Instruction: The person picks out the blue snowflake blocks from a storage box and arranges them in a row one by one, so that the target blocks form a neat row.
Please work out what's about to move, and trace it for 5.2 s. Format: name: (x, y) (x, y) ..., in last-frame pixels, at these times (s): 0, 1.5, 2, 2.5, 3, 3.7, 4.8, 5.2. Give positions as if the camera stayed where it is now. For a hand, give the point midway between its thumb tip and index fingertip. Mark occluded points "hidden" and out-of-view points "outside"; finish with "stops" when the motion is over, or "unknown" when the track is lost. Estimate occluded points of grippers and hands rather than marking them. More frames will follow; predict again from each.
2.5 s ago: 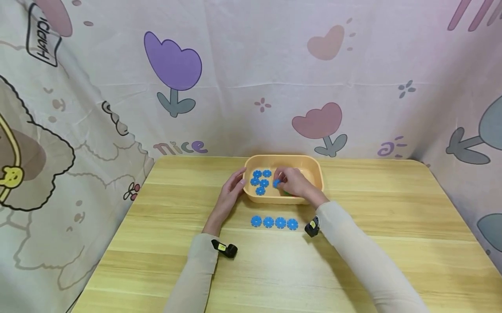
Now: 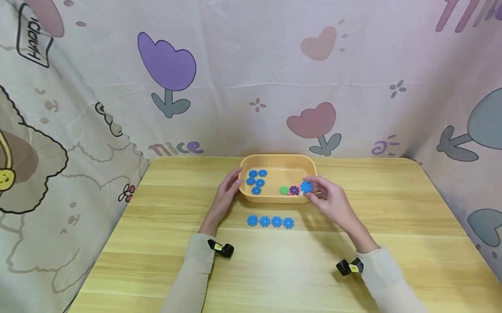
blue snowflake block: (307, 187) (302, 220) stops
right hand: (302, 189) (297, 224) (296, 226) (296, 226) (296, 226) (294, 222) (263, 171) (259, 172)

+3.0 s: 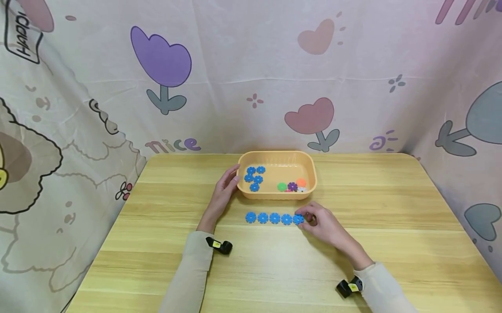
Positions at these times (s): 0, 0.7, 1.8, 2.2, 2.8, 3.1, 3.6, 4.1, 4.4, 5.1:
blue snowflake block: (260, 170) (260, 170) (260, 170) (260, 170) (261, 173) (261, 174) (265, 170) (274, 167) (279, 167) (290, 172)
right hand: (294, 223) (292, 219) (261, 169) (257, 169) (255, 173) (255, 174) (261, 168) (269, 165) (274, 166) (286, 173)

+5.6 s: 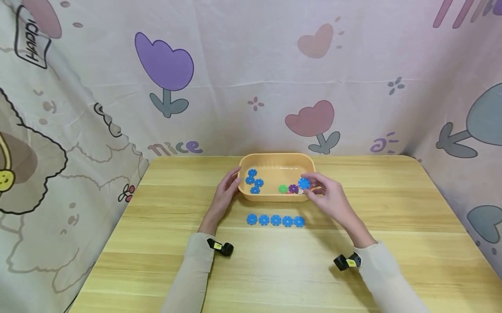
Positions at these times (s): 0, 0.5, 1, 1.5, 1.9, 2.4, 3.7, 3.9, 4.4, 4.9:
blue snowflake block: (304, 183) (310, 195) (311, 209) (312, 216) (311, 221) stops
right hand: (300, 186) (306, 197) (308, 213) (307, 220) (307, 224) (306, 225) (303, 218) (296, 210) (275, 185) (260, 175)

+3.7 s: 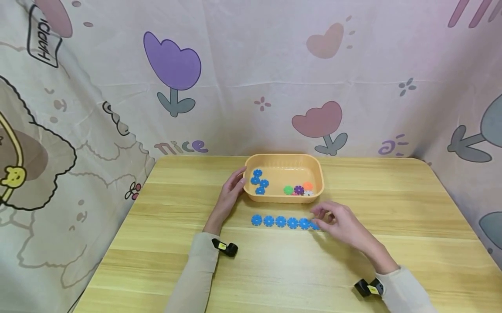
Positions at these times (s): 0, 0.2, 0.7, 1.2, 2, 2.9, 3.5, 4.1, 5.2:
blue snowflake block: (264, 183) (264, 183) (264, 183) (264, 183) (264, 183) (270, 175) (280, 171) (290, 175) (313, 204)
right hand: (309, 220) (302, 212) (280, 187) (266, 176) (258, 182) (265, 175) (274, 171) (285, 177) (308, 206)

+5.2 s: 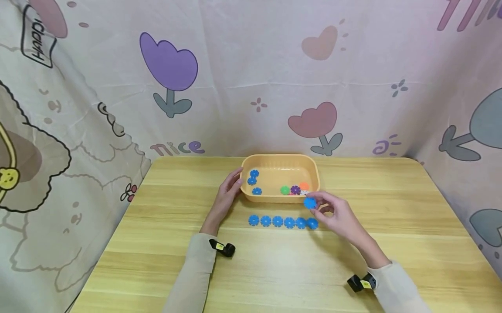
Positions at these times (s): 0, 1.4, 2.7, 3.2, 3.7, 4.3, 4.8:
blue snowflake block: (310, 203) (325, 224) stops
right hand: (305, 205) (321, 226) (320, 226) (312, 216) (283, 189) (258, 183) (252, 191)

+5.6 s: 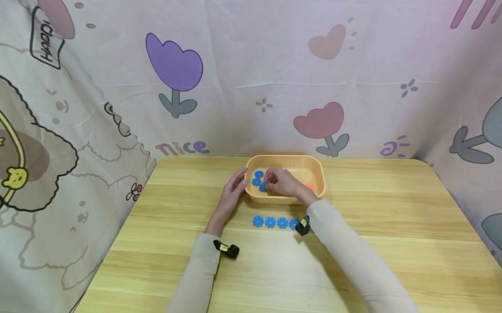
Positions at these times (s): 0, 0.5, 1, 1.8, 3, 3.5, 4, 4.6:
blue snowflake block: (263, 187) (268, 177) (274, 178) (297, 185) (335, 215) (343, 222) (343, 226) (343, 227)
right hand: (260, 185) (262, 176) (268, 178) (291, 188) (331, 218) (338, 226) stops

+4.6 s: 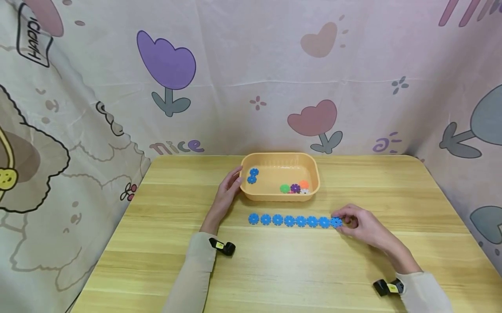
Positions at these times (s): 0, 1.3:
right hand: (332, 225) (330, 215)

